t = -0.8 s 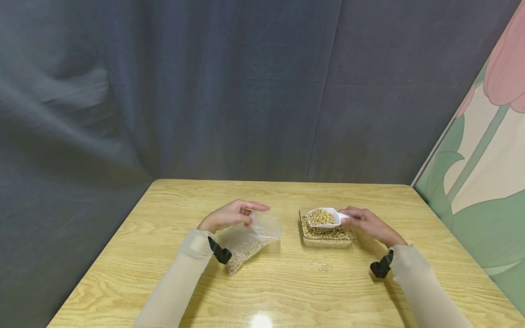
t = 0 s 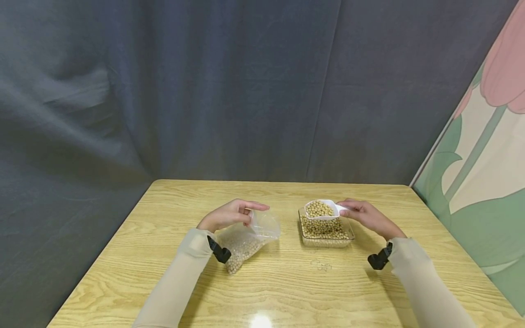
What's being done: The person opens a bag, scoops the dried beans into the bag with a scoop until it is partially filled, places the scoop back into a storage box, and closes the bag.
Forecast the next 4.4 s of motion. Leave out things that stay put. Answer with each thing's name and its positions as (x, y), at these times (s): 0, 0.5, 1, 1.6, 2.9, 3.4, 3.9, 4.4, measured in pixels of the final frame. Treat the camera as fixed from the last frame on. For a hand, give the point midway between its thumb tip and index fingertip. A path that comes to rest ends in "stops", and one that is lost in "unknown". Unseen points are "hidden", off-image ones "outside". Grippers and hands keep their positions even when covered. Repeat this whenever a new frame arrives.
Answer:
white plastic scoop: (324, 210) (317, 206) (308, 206) (295, 208) (285, 213) stops
right hand: (344, 208) (337, 205) (327, 202) (313, 207) (303, 211) stops

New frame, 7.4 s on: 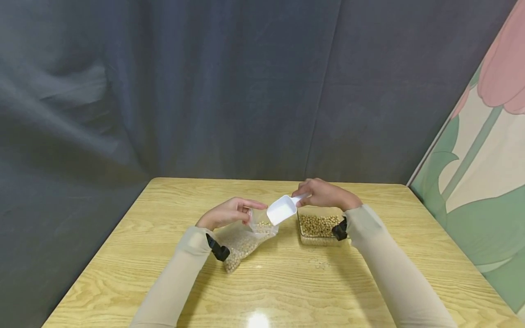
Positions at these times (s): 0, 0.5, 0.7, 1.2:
white plastic scoop: (284, 209) (286, 205) (288, 202) (302, 201)
right hand: (300, 202) (304, 198) (308, 197) (320, 197)

